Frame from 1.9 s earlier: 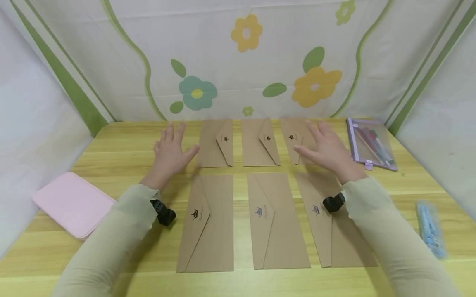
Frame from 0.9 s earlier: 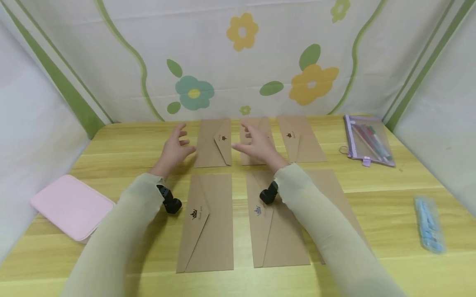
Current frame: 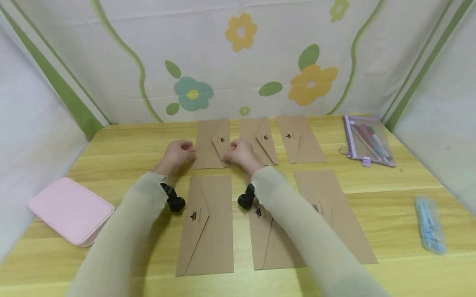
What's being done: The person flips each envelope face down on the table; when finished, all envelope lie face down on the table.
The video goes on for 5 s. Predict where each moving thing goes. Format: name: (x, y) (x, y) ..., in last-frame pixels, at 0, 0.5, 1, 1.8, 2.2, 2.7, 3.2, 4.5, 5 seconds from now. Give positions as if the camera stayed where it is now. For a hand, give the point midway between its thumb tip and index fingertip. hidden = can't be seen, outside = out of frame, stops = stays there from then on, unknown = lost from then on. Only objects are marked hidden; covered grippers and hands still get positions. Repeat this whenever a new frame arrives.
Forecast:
brown paper envelope: (212, 144) (211, 144) (211, 142) (204, 137) (206, 136) (208, 135) stops
left hand: (192, 150) (193, 150) (193, 146) (191, 131) (197, 127) (202, 126) (207, 127) (207, 136) (190, 145)
right hand: (226, 151) (225, 152) (225, 152) (214, 151) (208, 150) (207, 140) (203, 143) (231, 140) (230, 148)

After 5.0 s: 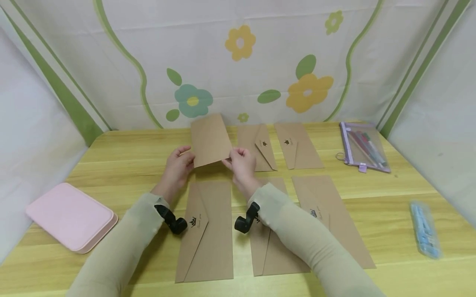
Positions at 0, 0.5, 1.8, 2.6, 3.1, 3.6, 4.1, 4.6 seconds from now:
left hand: (190, 150) (188, 151) (192, 157) (225, 146) (237, 152) (239, 156) (240, 155) (241, 150)
right hand: (230, 153) (224, 159) (221, 163) (266, 150) (272, 155) (269, 158) stops

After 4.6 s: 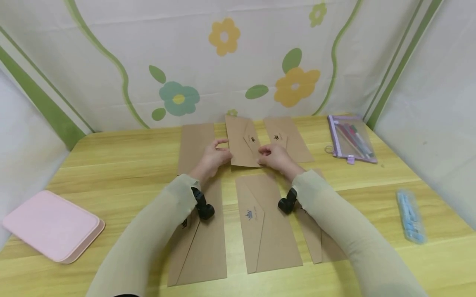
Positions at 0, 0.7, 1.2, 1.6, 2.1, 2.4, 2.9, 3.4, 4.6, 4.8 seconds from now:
brown paper envelope: (243, 142) (234, 137) (236, 136) (236, 137) (239, 136) (237, 134) (240, 132) (243, 135) (243, 138) (243, 141)
left hand: (230, 148) (230, 133) (233, 132) (234, 131) (239, 130) (241, 132) (236, 137) (228, 145) (228, 150) (229, 153)
right hand: (258, 155) (242, 152) (237, 144) (234, 147) (240, 147) (248, 145) (264, 139) (269, 145) (262, 155) (261, 157)

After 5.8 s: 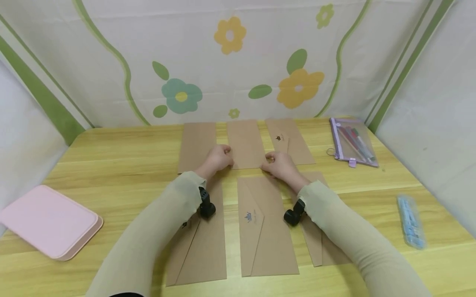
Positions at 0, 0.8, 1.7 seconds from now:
left hand: (231, 155) (242, 143) (278, 150)
right hand: (263, 161) (287, 148) (313, 153)

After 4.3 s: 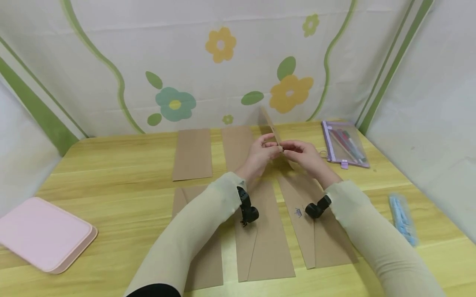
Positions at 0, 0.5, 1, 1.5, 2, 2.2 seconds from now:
left hand: (280, 141) (283, 137) (284, 138) (287, 144) (289, 148) (284, 148)
right hand: (283, 148) (284, 142) (283, 144) (287, 145) (301, 146) (307, 146)

